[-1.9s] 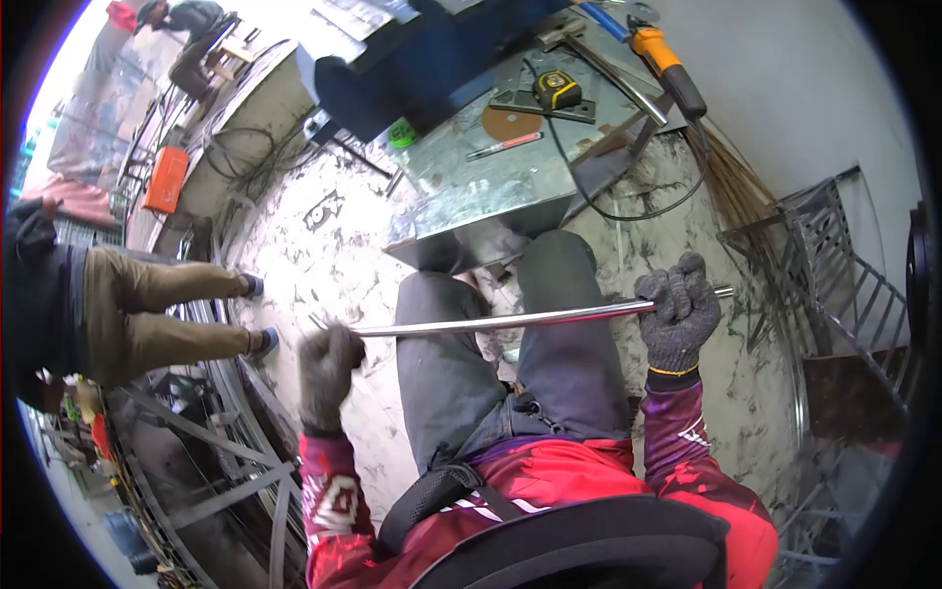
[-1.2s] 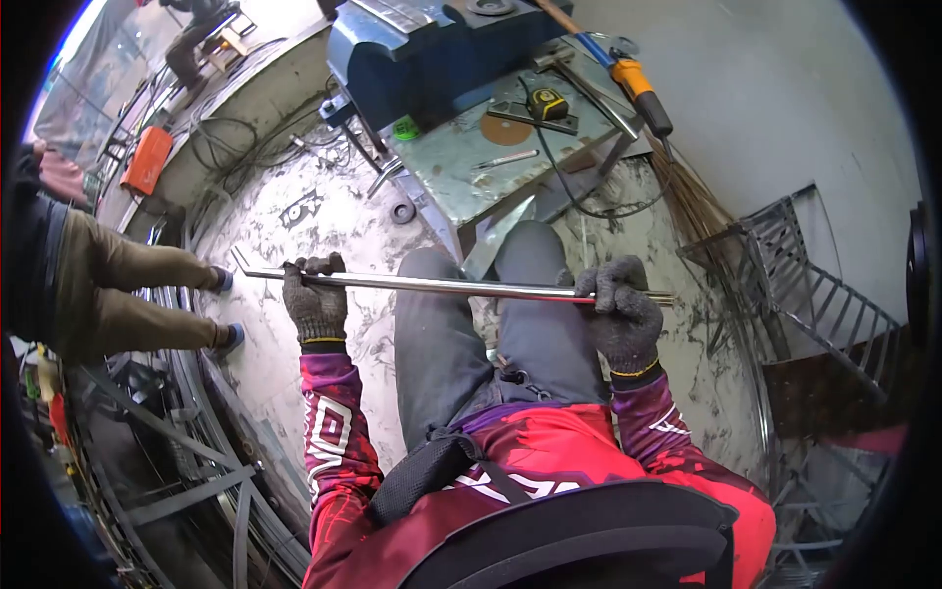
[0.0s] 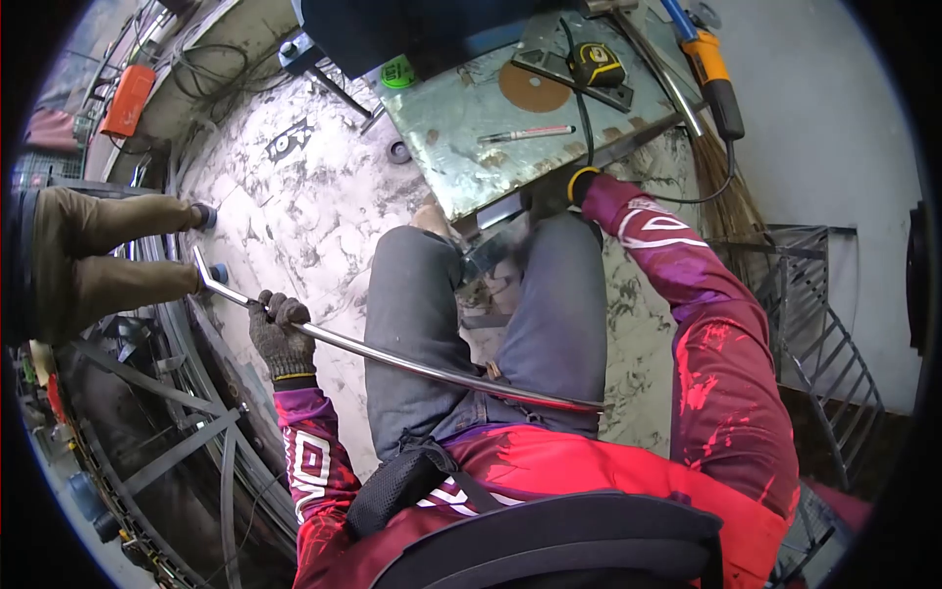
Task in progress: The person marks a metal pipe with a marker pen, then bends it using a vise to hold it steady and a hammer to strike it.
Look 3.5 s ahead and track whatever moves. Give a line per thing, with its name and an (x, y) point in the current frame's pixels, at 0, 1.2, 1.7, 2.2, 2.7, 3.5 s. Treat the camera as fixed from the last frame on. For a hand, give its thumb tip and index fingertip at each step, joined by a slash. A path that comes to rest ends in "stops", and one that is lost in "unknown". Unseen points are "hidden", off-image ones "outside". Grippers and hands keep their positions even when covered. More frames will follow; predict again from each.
bent shiny steel pipe: (380, 356) (243, 457) (246, 415) (256, 392) (207, 364) (156, 11)
folded sheet-metal tray: (493, 243) (476, 366) (471, 240) (477, 154) (478, 152) (505, 163)
left hand: (248, 299)/(262, 299) (120, 467)/(120, 450) (126, 420)/(132, 403) (123, 384)/(137, 377) unknown
right hand: (530, 222)/(529, 204) (563, 433)/(587, 429) (531, 324)/(540, 312) (543, 229)/(553, 217) (556, 223)/(553, 200) (593, 232)/(621, 199)

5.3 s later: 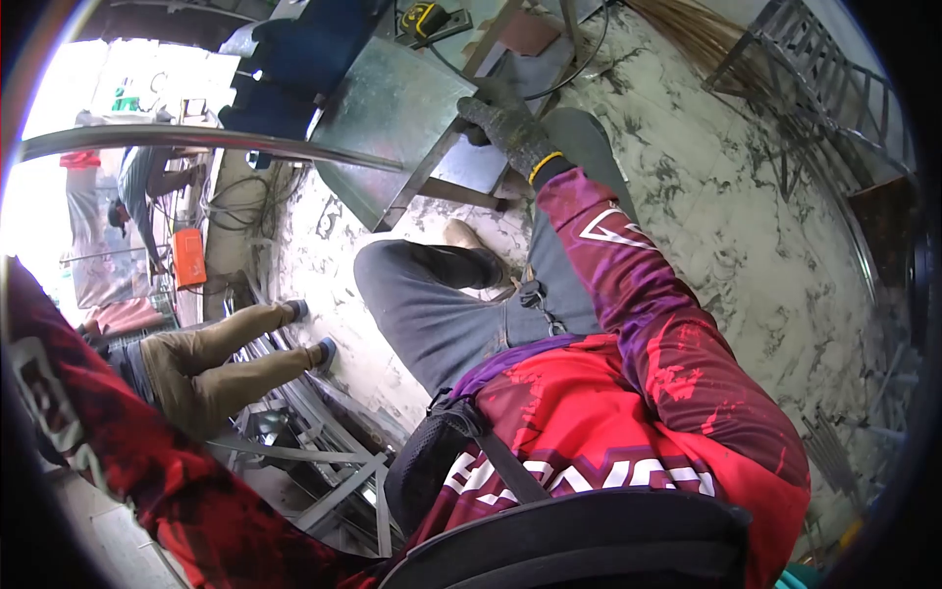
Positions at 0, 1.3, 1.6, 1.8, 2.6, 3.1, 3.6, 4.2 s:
bent shiny steel pipe: hidden hidden hidden (170, 197) (213, 237) (210, 294) (195, 322) (183, 308)
folded sheet-metal tray: hidden hidden hidden (388, 129) (389, 128) (376, 129) (368, 126) (371, 123)

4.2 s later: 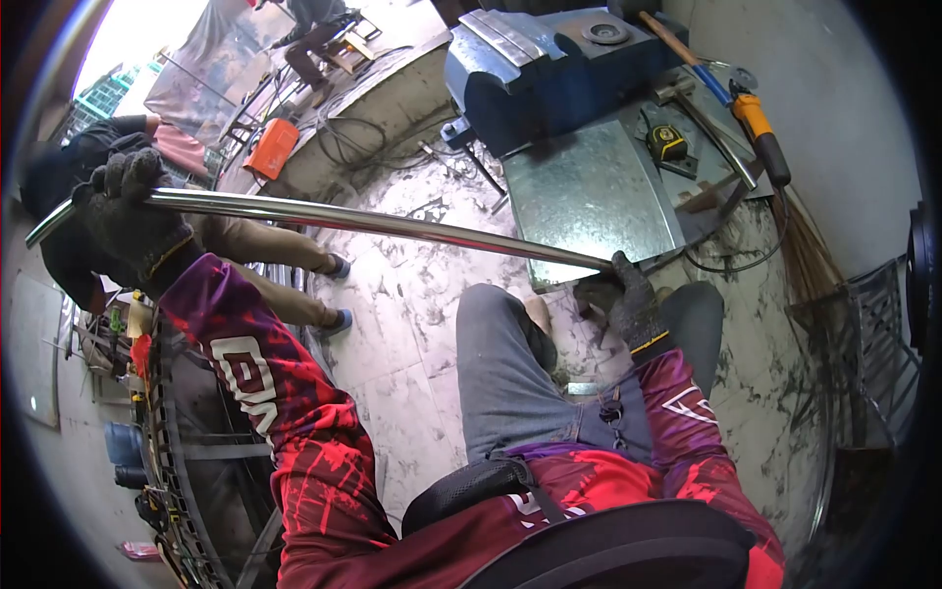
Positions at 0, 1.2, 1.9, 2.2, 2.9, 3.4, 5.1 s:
bent shiny steel pipe: (302, 212) (300, 119) (400, 116) (441, 41) (439, 135) (421, 150) (508, 58)
folded sheet-metal tray: (592, 199) (595, 204) (602, 214) (601, 216) (606, 215) (608, 216) (584, 177)
left hand: (101, 176)/(104, 192) (144, 32)/(142, 30) (241, 9)/(261, 7) outside/(301, 0) outside outside outside
right hand: (623, 250)/(591, 268) (617, 255)/(593, 264) (607, 289)/(594, 286) (604, 284)/(595, 276) (593, 261)/(610, 259) (595, 251)/(614, 258) (563, 209)/(587, 200)

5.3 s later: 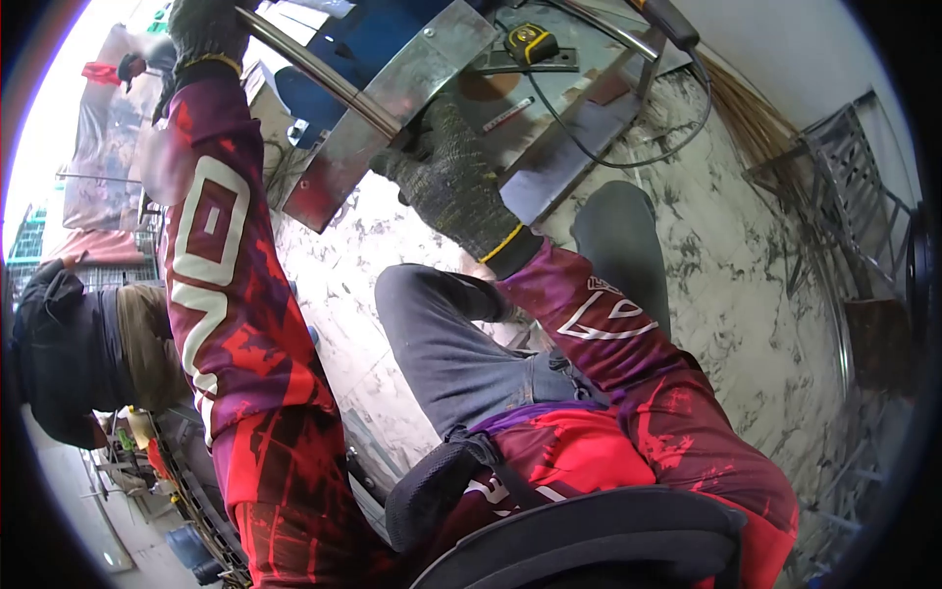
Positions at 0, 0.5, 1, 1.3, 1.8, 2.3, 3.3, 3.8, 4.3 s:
bent shiny steel pipe: (280, 41) (285, 47) (293, 60) (306, 54) (303, 62) (302, 65) (283, 49) (277, 39) (267, 41)
folded sheet-metal tray: (390, 115) (348, 117) (362, 117) (359, 123) (360, 122) (358, 125) (351, 111) (341, 99) (342, 99)
left hand: outside outside outside outside outside outside (255, 2)/(269, 3) outside/(272, 3) outside/(267, 4)
right hand: (376, 161)/(403, 133) (370, 111)/(368, 39) (379, 115)/(350, 80) (381, 114)/(352, 79) (390, 121)/(347, 87) (388, 122)/(349, 91) (368, 107)/(339, 79) (353, 108)/(326, 72) (349, 109)/(335, 77)

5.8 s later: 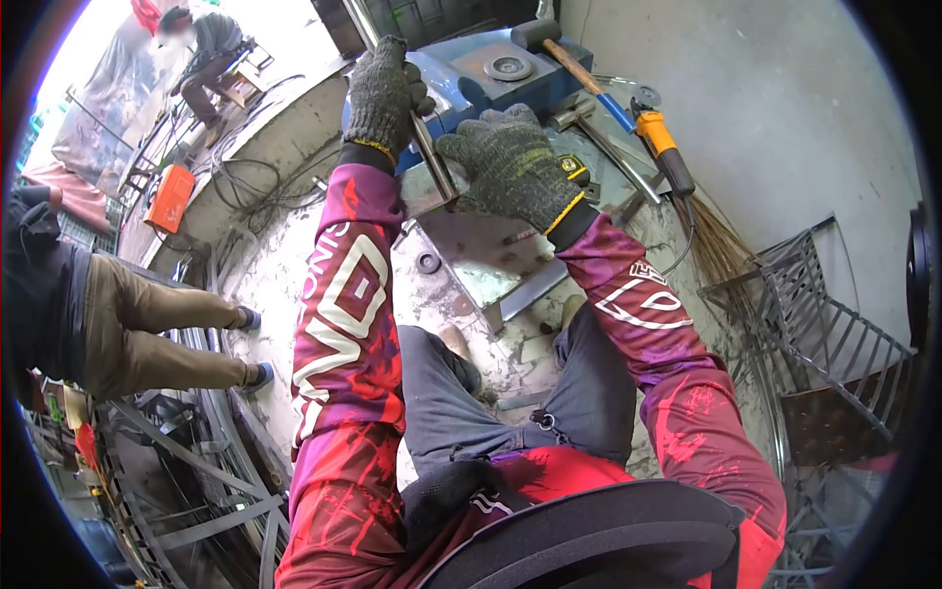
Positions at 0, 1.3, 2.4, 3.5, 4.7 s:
bent shiny steel pipe: (395, 81) (403, 75) (396, 82) (201, 305) (295, 343)
folded sheet-metal tray: (453, 177) (461, 166) (457, 174) (320, 383) (351, 351)
left hand: (399, 43)/(400, 56) (405, 32)/(408, 50) (393, 40)/(400, 59) (62, 186)/(85, 194) (288, 313)/(294, 312)
right hand: (458, 175)/(444, 153) (457, 184)/(448, 140) (461, 171)/(445, 150) (372, 353)/(360, 345) (622, 179)/(623, 164)

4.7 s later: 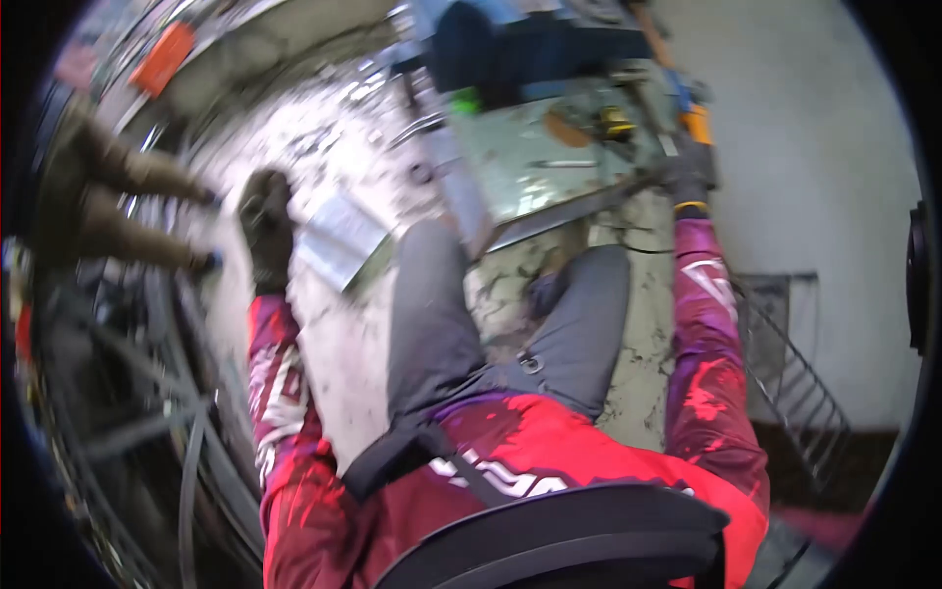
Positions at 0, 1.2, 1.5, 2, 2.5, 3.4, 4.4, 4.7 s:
bent shiny steel pipe: (275, 218) (272, 207) (279, 208) (271, 202) (288, 197) (291, 240) (159, 95) (117, 10)
folded sheet-metal tray: (341, 240) (313, 254) (323, 255) (312, 261) (327, 252) (346, 229) (283, 215) (268, 167)
steel hammer with metal handle: (658, 125) (521, 98) (271, 217) (240, 185) (266, 209) (647, 156) (645, 145) (645, 145)
left hand: (277, 179)/(284, 180) (284, 174)/(284, 174) (296, 188)/(287, 186) (283, 180)/(285, 178) (299, 191)/(287, 182) (344, 241)/(342, 242) unknown
right hand: (663, 153)/(668, 141) (580, 222)/(565, 180) (416, 290)/(379, 213) (371, 267)/(317, 182) (400, 276)/(347, 196) (665, 202)/(671, 189) (449, 227)/(438, 162) (402, 195)/(428, 60)

